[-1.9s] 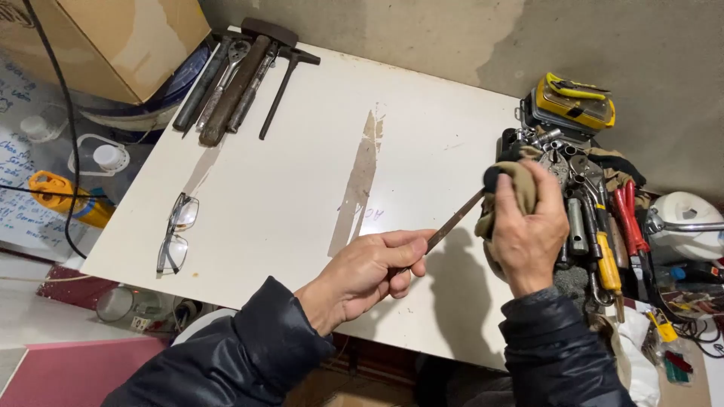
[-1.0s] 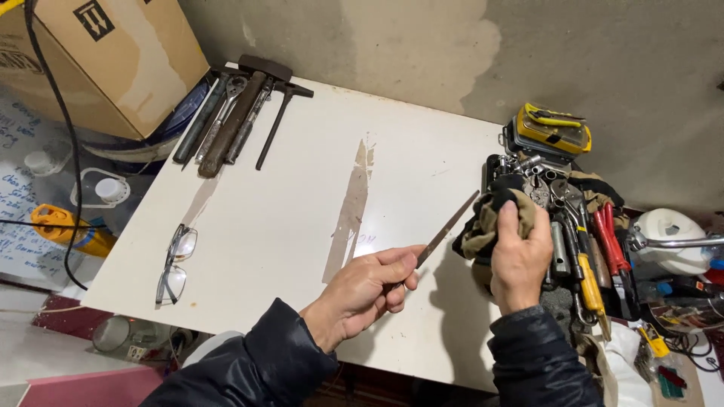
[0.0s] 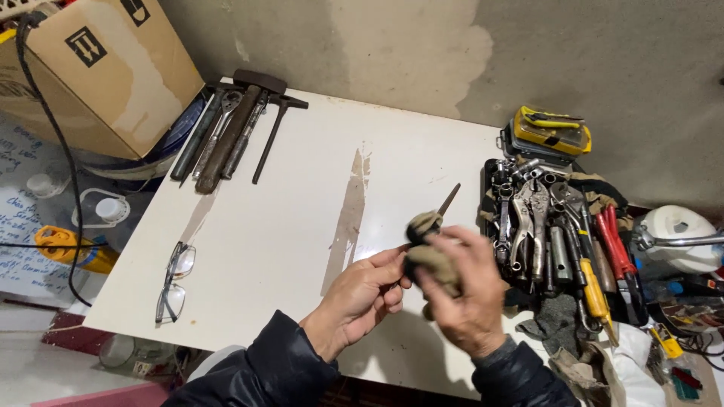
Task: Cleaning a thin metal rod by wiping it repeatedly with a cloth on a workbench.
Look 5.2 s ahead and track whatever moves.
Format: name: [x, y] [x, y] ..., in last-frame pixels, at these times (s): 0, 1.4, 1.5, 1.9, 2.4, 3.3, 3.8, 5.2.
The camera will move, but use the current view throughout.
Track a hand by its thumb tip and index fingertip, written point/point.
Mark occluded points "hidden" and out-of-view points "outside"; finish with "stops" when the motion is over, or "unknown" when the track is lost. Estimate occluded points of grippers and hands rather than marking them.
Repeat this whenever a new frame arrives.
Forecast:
thin rusty metal file: [430, 226] [436, 247] [427, 246] [443, 260] [427, 237] [454, 272] [442, 266] [436, 275]
khaki and black cloth: [430, 256] [491, 239] [469, 243] [482, 234] [441, 263] [475, 258] [470, 272] [463, 260]
left hand: [406, 258]/[420, 250] [410, 270]/[429, 261] [408, 262]/[425, 248] [416, 281]/[438, 267] [410, 264]/[432, 245] [429, 289]/[442, 308] [417, 289]/[407, 297] [421, 276]/[439, 289]
right hand: [422, 268]/[424, 245] [509, 223]/[505, 210] [474, 245]/[469, 230] [480, 225]/[483, 212] [440, 277]/[443, 245] [500, 230]/[487, 216] [479, 236]/[475, 227] [486, 222]/[473, 223]

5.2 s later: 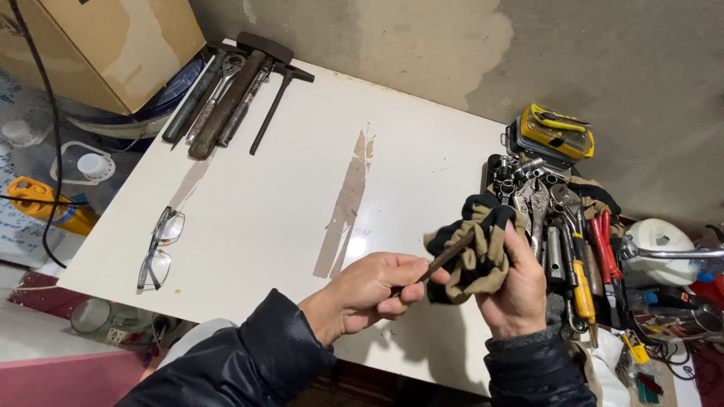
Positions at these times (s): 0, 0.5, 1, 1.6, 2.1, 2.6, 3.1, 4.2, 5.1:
thin rusty metal file: [439, 262] [458, 245] [443, 258] [434, 271] [439, 258] [439, 263] [449, 264] [434, 268] [438, 266]
khaki and black cloth: [471, 249] [451, 265] [462, 257] [451, 258] [461, 262] [456, 257] [469, 252] [446, 261] [450, 264]
left hand: [424, 263]/[441, 277] [426, 255]/[433, 278] [429, 264]/[435, 286] [428, 276]/[432, 300] [428, 269]/[409, 280] [431, 273]/[433, 286] [434, 280]/[430, 313] [428, 265]/[421, 292] [435, 273]/[433, 281]
right hand: [498, 212]/[485, 212] [458, 242]/[452, 229] [488, 224]/[470, 217] [469, 241]/[455, 221] [479, 231]/[476, 221] [475, 236]/[468, 216] [506, 223]/[478, 215] [461, 241]/[458, 221] [464, 240]/[457, 224]

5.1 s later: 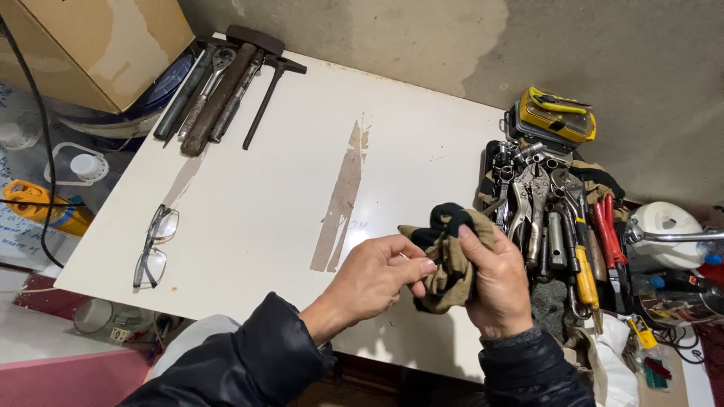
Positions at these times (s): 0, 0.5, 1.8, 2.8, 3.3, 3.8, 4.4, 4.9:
thin rusty metal file: [436, 257] [441, 239] [447, 246] [449, 259] [456, 238] [445, 238] [445, 253] [432, 256]
khaki and black cloth: [448, 254] [434, 269] [481, 239] [488, 242] [441, 271] [480, 243] [466, 246] [438, 259]
left hand: [433, 264]/[430, 272] [423, 249]/[422, 259] [429, 265]/[426, 266] [425, 263]/[432, 283] [429, 260]/[432, 263] [422, 260]/[426, 267] [429, 270]/[430, 264] [424, 256]/[433, 262]
right hand: [461, 230]/[455, 213] [448, 242]/[438, 237] [507, 201]/[485, 203] [518, 211]/[516, 199] [449, 240]/[444, 225] [531, 210]/[484, 199] [479, 206]/[472, 193] [455, 226]/[440, 218]

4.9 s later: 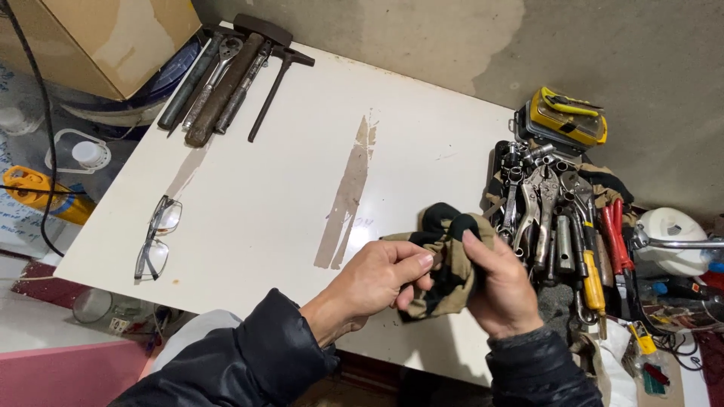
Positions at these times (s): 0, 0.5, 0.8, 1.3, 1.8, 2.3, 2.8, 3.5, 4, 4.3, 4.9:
thin rusty metal file: [439, 257] [448, 247] [452, 237] [448, 246] [450, 261] [435, 264] [451, 233] [421, 230] [402, 229] [419, 202] [437, 244]
khaki and black cloth: [446, 260] [479, 243] [441, 268] [479, 243] [489, 240] [452, 265] [477, 249] [431, 279] [478, 228] [440, 263] [453, 252]
left hand: [430, 256]/[439, 262] [426, 266]/[431, 262] [432, 267]/[435, 265] [427, 258]/[438, 261] [429, 270]/[442, 287] [426, 264]/[443, 281] [429, 261]/[434, 268] [421, 254]/[425, 244] [371, 232]/[372, 248] [394, 224]/[394, 235] [426, 255]/[425, 258]
right hand: [464, 227]/[448, 218] [522, 205]/[490, 201] [449, 232]/[440, 221] [527, 205]/[482, 193] [525, 202]/[500, 199] [471, 227]/[456, 220] [529, 211]/[478, 197] [421, 286]/[433, 290] [477, 235]/[486, 208] [463, 232]/[444, 219] [471, 216]/[464, 204]

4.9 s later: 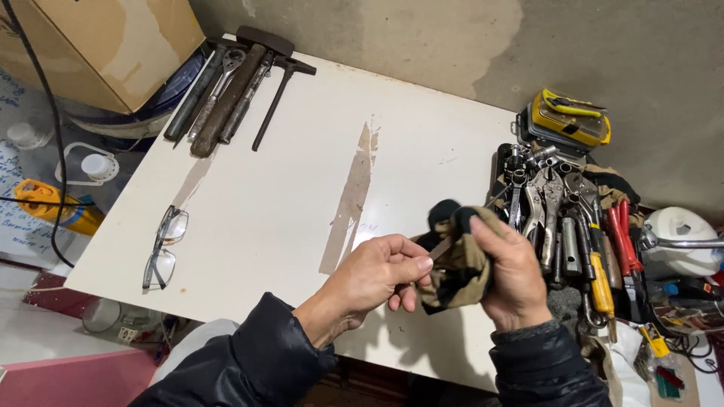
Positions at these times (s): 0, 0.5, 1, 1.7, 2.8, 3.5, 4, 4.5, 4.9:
thin rusty metal file: [440, 249] [453, 232] [447, 247] [444, 260] [445, 266] [456, 271] [444, 263] [445, 271] [447, 271]
khaki and black cloth: [456, 257] [434, 269] [475, 251] [463, 256] [465, 263] [481, 262] [487, 273] [485, 260] [472, 257]
left hand: [429, 260]/[428, 263] [428, 263]/[422, 259] [427, 270]/[420, 262] [433, 266]/[442, 277] [428, 290]/[429, 288] [435, 288]/[433, 306] [425, 277]/[416, 286] [429, 275]/[434, 304] [431, 279]/[435, 306]
right hand: [473, 220]/[466, 208] [447, 234]/[437, 221] [511, 211]/[491, 202] [484, 233]/[481, 214] [479, 230]/[477, 212] [502, 237]/[491, 219] [489, 241]/[482, 227] [515, 228]/[503, 217] [509, 223]/[480, 213]

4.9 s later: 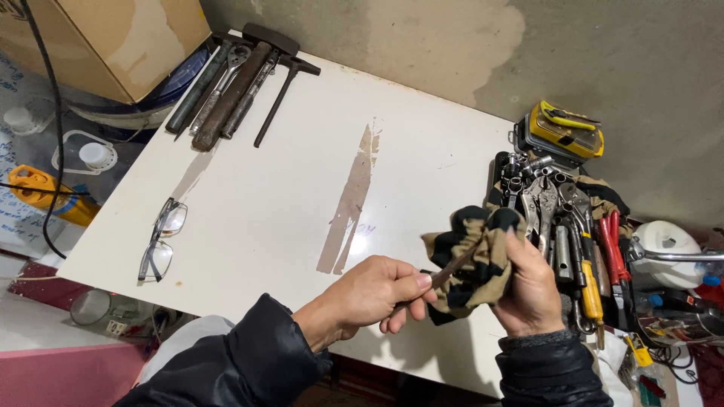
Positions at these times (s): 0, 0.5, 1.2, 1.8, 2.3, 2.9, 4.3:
khaki and black cloth: [469, 260] [480, 272] [483, 274] [487, 275] [516, 258] [474, 270] [487, 258]
left hand: [430, 279]/[433, 306] [428, 281]/[418, 289] [428, 293]/[413, 294] [418, 284]/[405, 294] [416, 283]/[409, 298] [438, 293]/[438, 304] [430, 280]/[446, 304]
right hand: [508, 227]/[479, 217] [494, 231]/[488, 222] [492, 236]/[495, 219] [493, 239]/[495, 220] [554, 221]/[540, 226] [494, 236]/[480, 236] [529, 227]/[493, 213]

